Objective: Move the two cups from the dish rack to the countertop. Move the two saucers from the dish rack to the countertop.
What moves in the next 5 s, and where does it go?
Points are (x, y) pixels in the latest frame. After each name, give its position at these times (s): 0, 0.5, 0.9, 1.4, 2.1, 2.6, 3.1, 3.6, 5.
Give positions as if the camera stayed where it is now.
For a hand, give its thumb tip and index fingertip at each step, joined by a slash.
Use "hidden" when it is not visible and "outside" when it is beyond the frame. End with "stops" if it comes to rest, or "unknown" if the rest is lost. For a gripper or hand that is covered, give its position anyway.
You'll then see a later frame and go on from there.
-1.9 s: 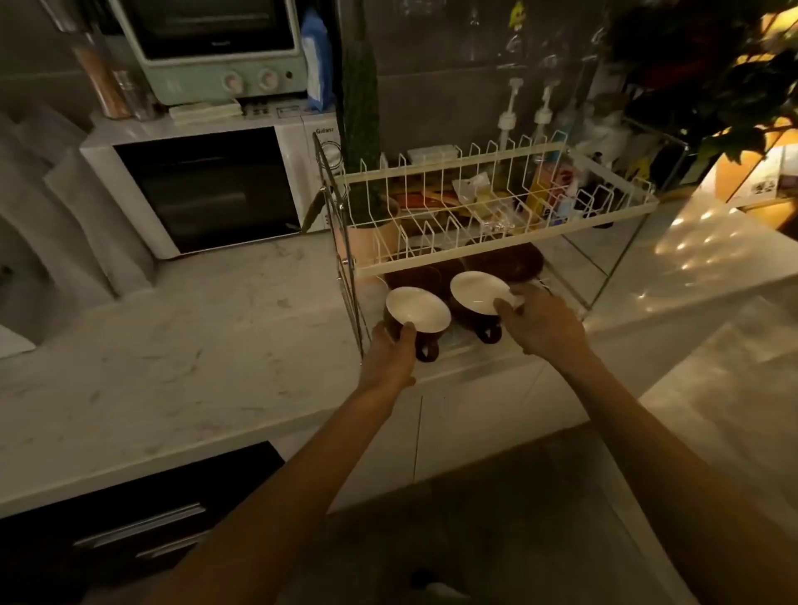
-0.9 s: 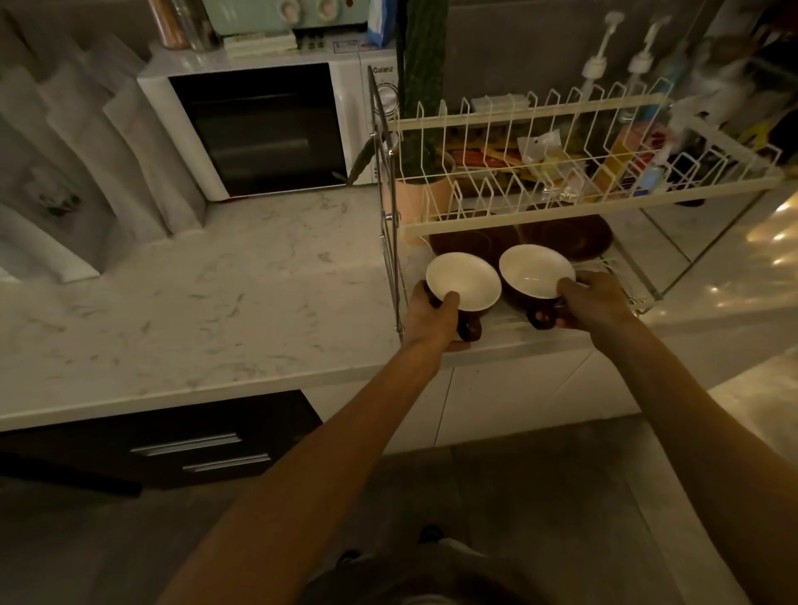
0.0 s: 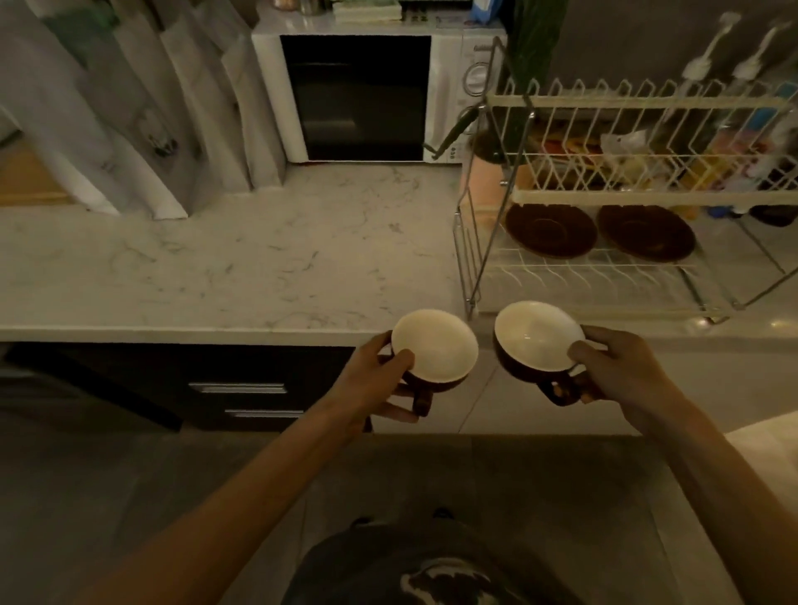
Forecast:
brown cup with white interior: (434, 353) (327, 313) (274, 269) (236, 223) (217, 215) stops
brown cup with white interior: (539, 344) (421, 310) (351, 260) (301, 219) (277, 204) stops
left hand: (413, 355)/(404, 328) (306, 324)/(295, 306) (251, 278)/(244, 263) (218, 232)/(214, 222) (199, 222)/(199, 216) (201, 222)/(204, 218) (196, 216)/(194, 215) (223, 216)/(215, 203) (558, 229)/(525, 227)
right hand: (575, 350)/(567, 325) (450, 314)/(450, 293) (373, 268)/(377, 253) (318, 226)/(323, 221) (292, 208)/(301, 207) (295, 211)/(304, 211) (289, 207)/(303, 213) (283, 200)/(299, 201) (619, 236)/(615, 245)

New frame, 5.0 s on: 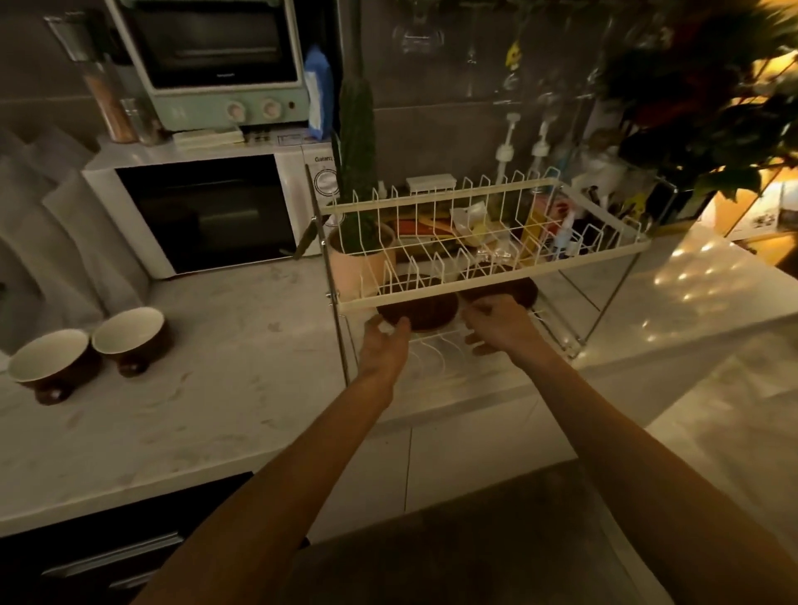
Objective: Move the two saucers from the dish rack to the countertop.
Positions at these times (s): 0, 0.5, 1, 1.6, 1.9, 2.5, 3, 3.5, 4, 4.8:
dark brown saucer: (418, 306) (416, 303) (416, 308) (454, 340) (447, 399) (273, 440) (209, 381) (221, 360) (233, 342) (232, 342)
left hand: (405, 314)/(382, 313) (395, 300)/(382, 304) (398, 306)/(398, 306) (438, 365)/(410, 336) (418, 435)/(398, 390) (206, 477)/(213, 438) (138, 405)/(147, 390) (161, 375)/(167, 365) (180, 357)/(185, 349) (187, 359)/(189, 351)
right hand: (461, 308)/(465, 313) (449, 303)/(453, 309) (451, 304)/(451, 309) (489, 330)/(482, 330) (487, 395)/(478, 399) (306, 435)/(306, 438) (246, 377)/(239, 379) (252, 353)/(248, 355) (262, 336)/(272, 332) (261, 337)/(267, 333)

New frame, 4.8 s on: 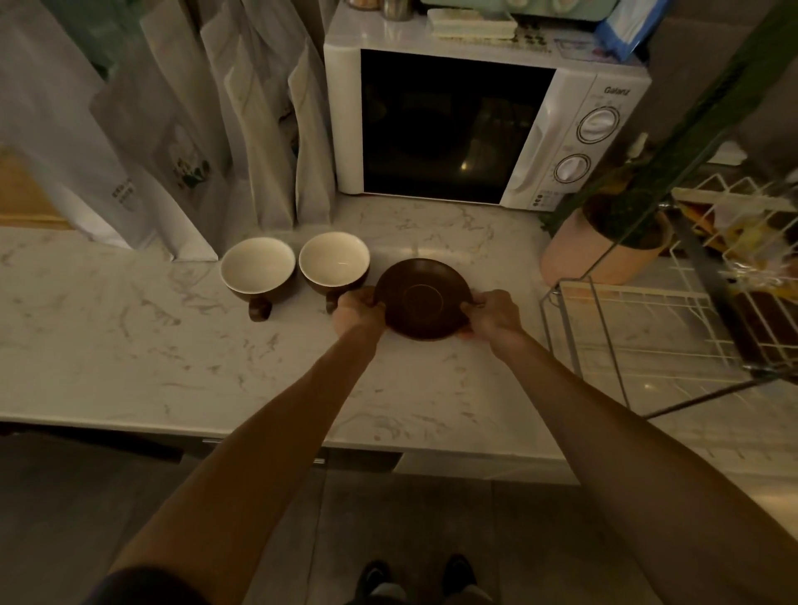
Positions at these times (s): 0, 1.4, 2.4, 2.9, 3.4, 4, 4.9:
dark brown saucer: (767, 327) (767, 327) (766, 335) (759, 341) (752, 348) (788, 438) (543, 507)
left hand: (381, 308)/(380, 296) outside/(717, 510) outside/(754, 361) unknown
right hand: (463, 306)/(463, 301) (715, 550)/(674, 452) outside unknown

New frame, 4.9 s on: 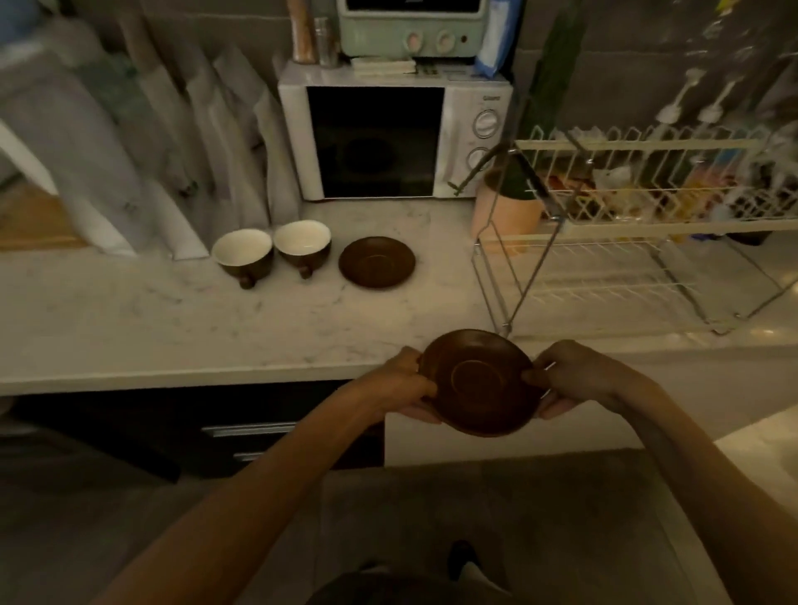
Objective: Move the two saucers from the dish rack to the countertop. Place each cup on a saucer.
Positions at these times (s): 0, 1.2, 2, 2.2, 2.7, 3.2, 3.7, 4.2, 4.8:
brown cup with white interior: (303, 246) (303, 246) (303, 246) (303, 246) (303, 246) (304, 243) (316, 222) (372, 233) (375, 242)
dark brown saucer: (479, 382) (378, 329) (380, 330) stops
left hand: (444, 398)/(445, 375) (343, 338)/(336, 317) (334, 317)/(325, 307) (298, 273)/(290, 271) (288, 250)/(286, 257) (292, 250)/(290, 254) (305, 231)/(290, 225) (360, 242)/(351, 237) (365, 253)/(352, 249)
right hand: (525, 376)/(524, 386) (410, 319)/(413, 328) (407, 296)/(429, 307) (385, 261)/(400, 275) (322, 230)/(329, 237) (327, 240)/(325, 242) (338, 220)/(340, 214) (395, 234)/(398, 229) (399, 241)/(396, 238)

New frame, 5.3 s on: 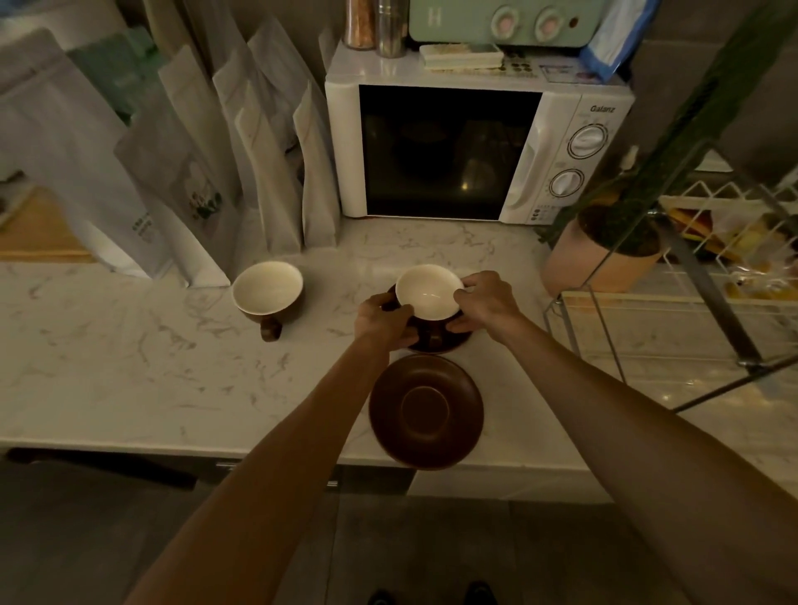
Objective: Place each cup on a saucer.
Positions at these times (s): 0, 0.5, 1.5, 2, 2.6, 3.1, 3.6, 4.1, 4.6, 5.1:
brown cup with white interior: (268, 294) (268, 294) (270, 294) (301, 323) (428, 411) (429, 419) (431, 414) (432, 412) (437, 431) (506, 531)
dark brown saucer: (425, 410) (425, 410) (425, 410) (425, 410) (425, 410) (425, 410) (425, 410) (429, 419) (428, 436) (482, 516)
left hand: (412, 311)/(394, 298) (312, 279)/(312, 273) (242, 305)/(242, 290) (271, 332)/(263, 314) (401, 414)/(380, 387) (403, 423)/(379, 395) (403, 416)/(384, 388) (398, 396)/(368, 383) (399, 418)/(372, 391) (454, 492)/(433, 460)
right hand: (461, 299)/(456, 291) (399, 246)/(411, 235) (298, 295)/(301, 294) (342, 315)/(337, 306) (467, 403)/(458, 382) (463, 409)/(455, 389) (465, 404)/(460, 382) (464, 389)/(481, 374) (464, 410)/(460, 393) (531, 491)/(524, 461)

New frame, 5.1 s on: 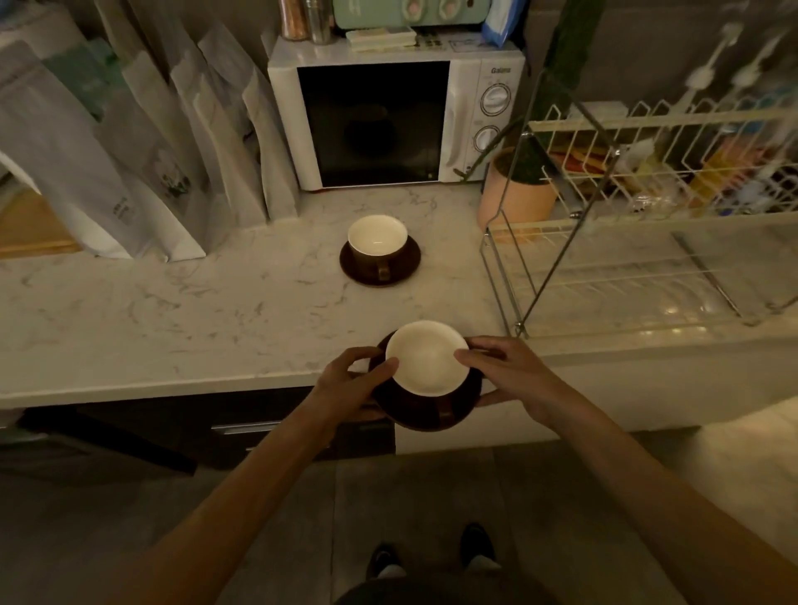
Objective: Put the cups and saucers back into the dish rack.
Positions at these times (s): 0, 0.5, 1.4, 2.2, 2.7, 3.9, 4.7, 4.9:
brown cup with white interior: (428, 364) (561, 383) (659, 266) (664, 253) (670, 249) (683, 243) stops
dark brown saucer: (426, 387) (559, 412) (661, 285) (666, 271) (673, 267) (667, 262) stops
left hand: (396, 361)/(383, 349) (543, 380)/(530, 374) (664, 248)/(631, 251) (662, 248)/(644, 252) (672, 239)/(665, 247) (416, 336)/(410, 296) (345, 223)/(328, 239) (353, 229)/(340, 244)
right hand: (456, 353)/(452, 338) (611, 379)/(600, 363) (708, 240)/(697, 243) (726, 237)/(710, 238) (720, 236)/(705, 238) (475, 339)/(462, 301) (398, 214)/(414, 214) (394, 216)/(404, 219)

